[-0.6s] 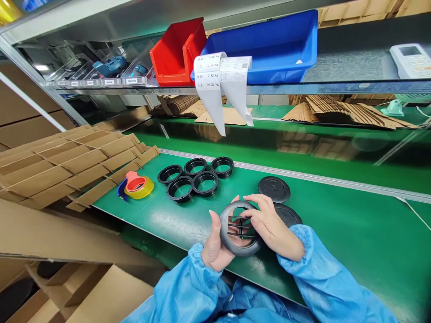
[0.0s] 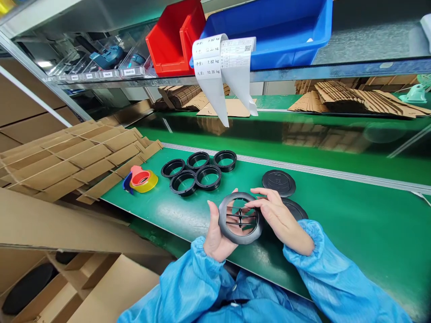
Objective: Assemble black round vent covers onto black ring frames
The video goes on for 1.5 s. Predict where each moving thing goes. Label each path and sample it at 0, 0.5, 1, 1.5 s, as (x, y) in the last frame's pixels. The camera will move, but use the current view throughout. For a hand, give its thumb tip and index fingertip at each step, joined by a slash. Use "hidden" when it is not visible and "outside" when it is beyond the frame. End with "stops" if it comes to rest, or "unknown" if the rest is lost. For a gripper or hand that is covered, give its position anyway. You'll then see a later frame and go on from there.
black round vent cover: (240, 218) (232, 216) (229, 160) (225, 161)
left hand: (211, 200)/(236, 192) (210, 198)/(230, 195) (207, 187)/(206, 183) (206, 192)/(206, 186)
right hand: (262, 207)/(247, 208) (235, 242)/(231, 206) (224, 176)/(230, 151) (223, 173)/(223, 154)

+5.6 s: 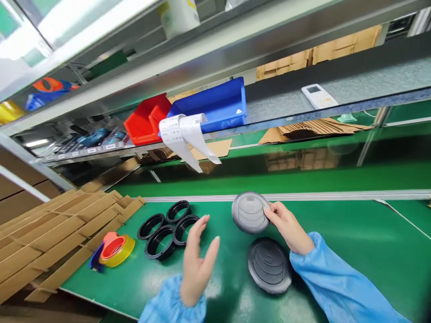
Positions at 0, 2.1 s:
black round vent cover: (251, 213) (223, 278)
left hand: (212, 239)/(202, 218) (207, 316)/(219, 253)
right hand: (265, 208)/(272, 216) (241, 260)/(225, 257)

